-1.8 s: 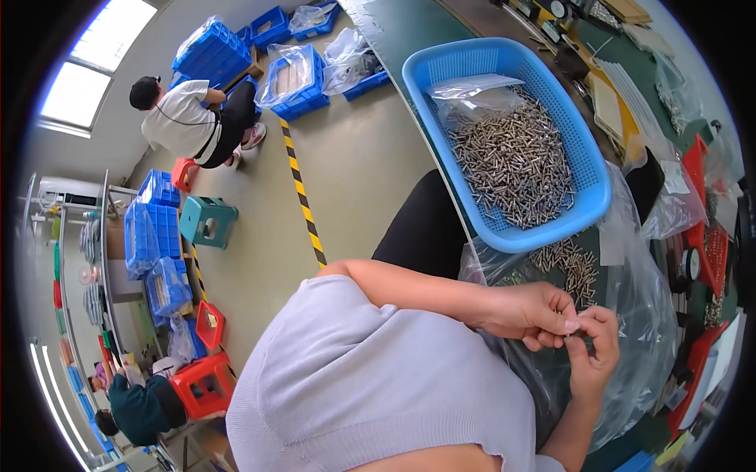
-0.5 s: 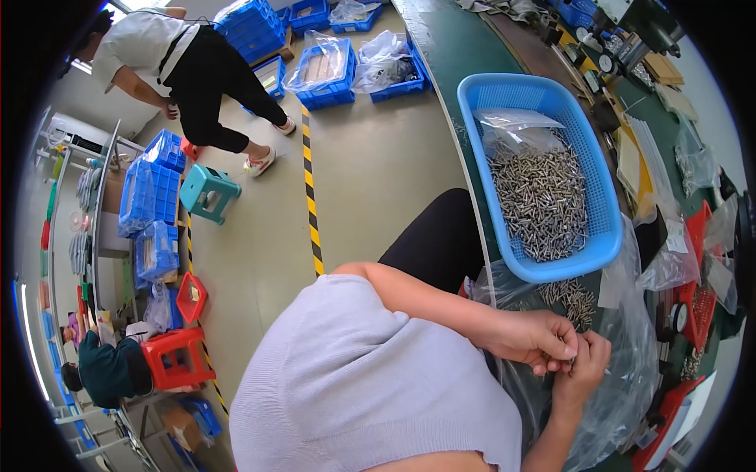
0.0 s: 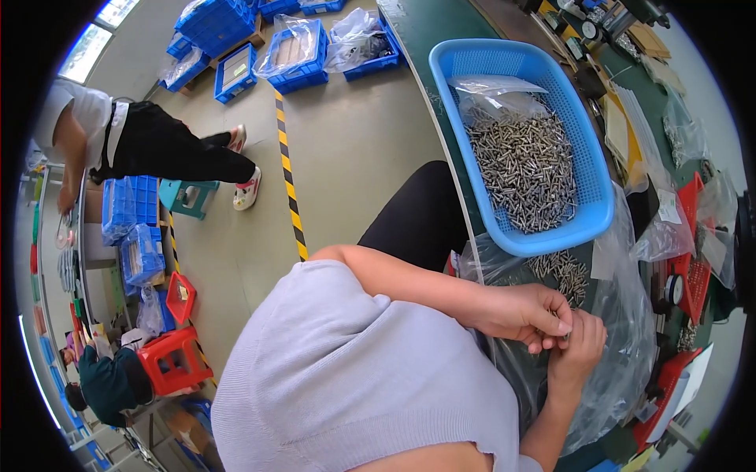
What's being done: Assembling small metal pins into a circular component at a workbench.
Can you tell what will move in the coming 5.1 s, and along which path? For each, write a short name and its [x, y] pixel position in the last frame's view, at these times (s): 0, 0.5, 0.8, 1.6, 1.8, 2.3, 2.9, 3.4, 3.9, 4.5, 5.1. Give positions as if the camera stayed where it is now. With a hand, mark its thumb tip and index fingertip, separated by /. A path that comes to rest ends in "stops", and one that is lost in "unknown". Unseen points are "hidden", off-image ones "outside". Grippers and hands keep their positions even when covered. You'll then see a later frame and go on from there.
small round metal component: [565, 337] [561, 326] [561, 328] [554, 330] [558, 329] [555, 326] stops
left hand: [567, 329]/[564, 332] [565, 315]/[561, 323] [565, 316]/[560, 324] [563, 317]/[556, 325] [565, 316]/[558, 324] [563, 317]/[558, 326] [563, 310]/[560, 321] stops
right hand: [561, 325]/[570, 313] [577, 329]/[580, 327] [565, 332]/[571, 329] [556, 333]/[564, 327] [562, 333]/[576, 319] [554, 336]/[567, 332] [560, 317]/[569, 308] [569, 331]/[575, 329] [556, 334]/[567, 330] [557, 333]/[570, 326] [563, 325]/[571, 320]

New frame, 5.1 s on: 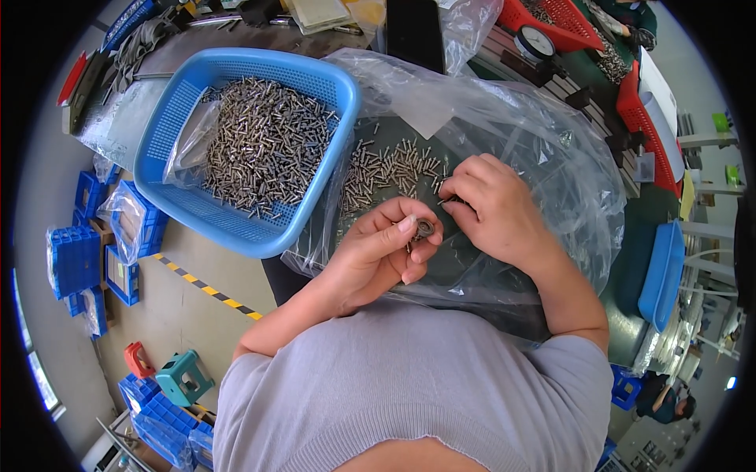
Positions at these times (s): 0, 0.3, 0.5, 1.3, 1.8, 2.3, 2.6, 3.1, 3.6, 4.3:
small metal pin: [442, 202] [436, 204] [445, 213] [439, 221] [436, 227] hidden hidden hidden hidden hidden
right hand: [456, 205]/[456, 194] [449, 205]/[453, 195] [450, 215]/[458, 206] [430, 251]/[438, 228] [446, 225]/[450, 212] [466, 212]/[465, 197] [454, 211]/[458, 200] [442, 229]/[446, 224] [429, 241]/[434, 221] [448, 202]/[449, 189]

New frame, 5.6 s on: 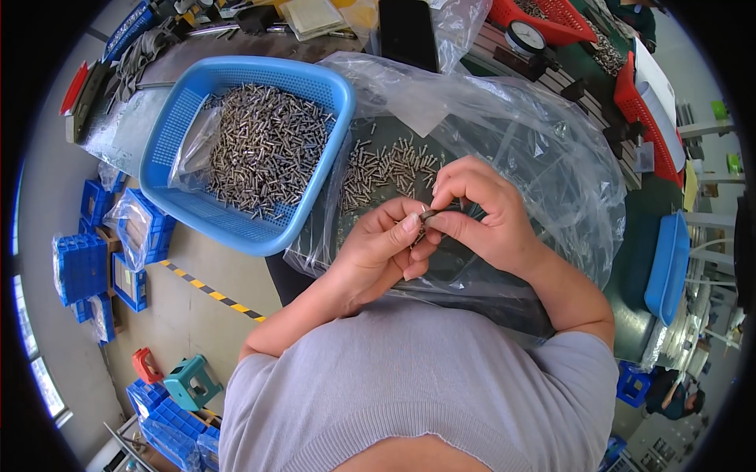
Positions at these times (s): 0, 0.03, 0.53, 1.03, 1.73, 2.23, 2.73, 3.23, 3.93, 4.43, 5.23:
small metal pin: hidden hidden hidden [447, 207] [431, 223] hidden hidden hidden hidden hidden hidden
small metal pin: hidden hidden hidden hidden hidden hidden hidden [434, 212] [440, 196] [445, 185] hidden
right hand: [434, 225]/[441, 209] [435, 224]/[442, 210] [478, 205]/[480, 194] [455, 201]/[461, 199] [438, 221]/[446, 216] [436, 230]/[440, 211] [447, 197]/[445, 185] [441, 209]/[447, 204] [428, 234]/[431, 217] [456, 193]/[457, 183] [441, 194]/[448, 183]

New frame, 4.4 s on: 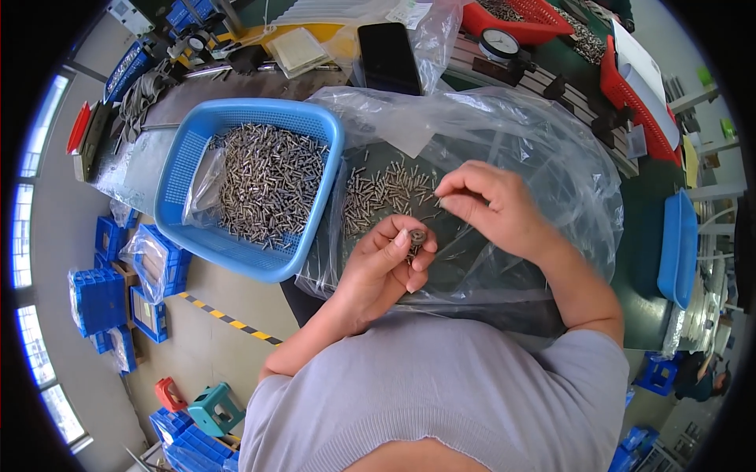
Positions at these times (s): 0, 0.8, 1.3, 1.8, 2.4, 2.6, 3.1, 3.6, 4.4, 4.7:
small metal pin: hidden hidden hidden hidden hidden hidden [457, 190] [450, 193] [419, 239] hidden
right hand: [450, 207]/[449, 198] [438, 209]/[443, 198] [432, 227]/[438, 217] [433, 238]/[431, 232] [431, 242]/[432, 230] [436, 232]/[437, 224] [463, 185]/[464, 174] [462, 198]/[461, 186] [427, 236]/[429, 227] [427, 242]/[418, 233]

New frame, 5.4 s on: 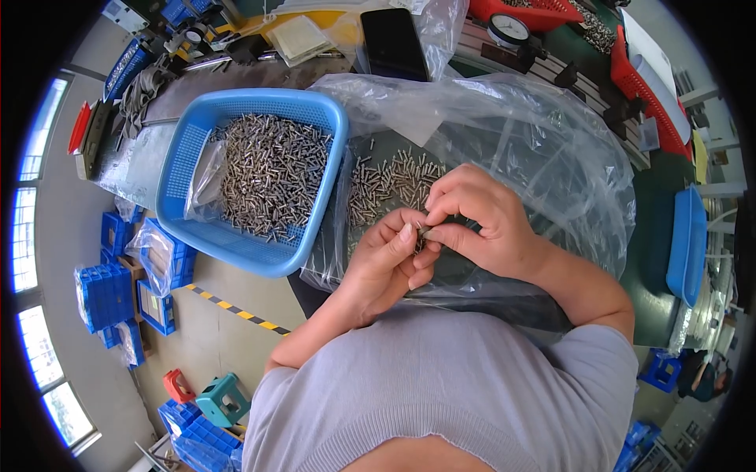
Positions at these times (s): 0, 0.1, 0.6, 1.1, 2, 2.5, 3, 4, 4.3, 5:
right hand: [435, 232]/[438, 218] [435, 232]/[439, 220] [448, 201]/[441, 189] [444, 206]/[452, 198] [429, 235]/[436, 222] [431, 248]/[432, 227] [440, 205]/[436, 195] [438, 212]/[437, 201] [439, 208]/[443, 199] [445, 208]/[439, 203]

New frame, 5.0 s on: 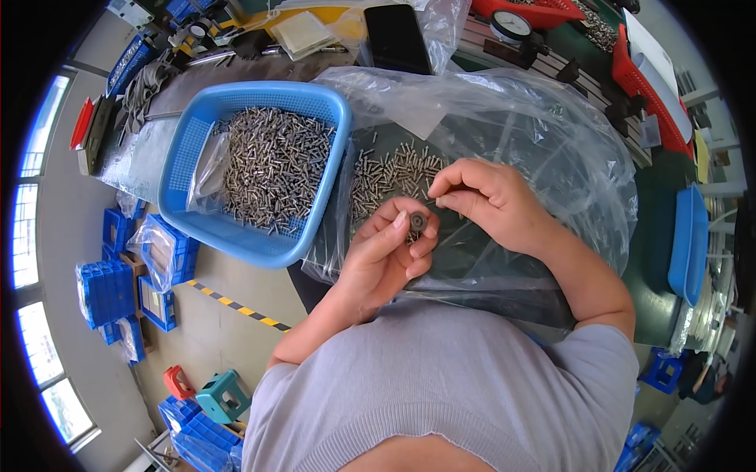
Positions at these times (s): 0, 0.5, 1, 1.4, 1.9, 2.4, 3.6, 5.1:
small round metal component: [417, 222] [423, 224] [428, 226] [432, 231] [429, 230] [423, 221] [425, 225] [432, 225]
small metal pin: [433, 203] [429, 219] hidden hidden hidden hidden hidden hidden
left hand: [400, 212]/[420, 214] [410, 217]/[426, 209] [414, 219]/[428, 211] [419, 223]/[432, 220] [416, 220]/[437, 220] [405, 212]/[428, 213] [407, 214]/[423, 214] [414, 218]/[432, 213]
right hand: [448, 200]/[442, 195] [438, 222]/[443, 210] [439, 231]/[445, 216] [436, 241]/[435, 212] [440, 228]/[441, 213] [454, 191]/[450, 179] [437, 217]/[445, 212] [451, 188]/[449, 178]

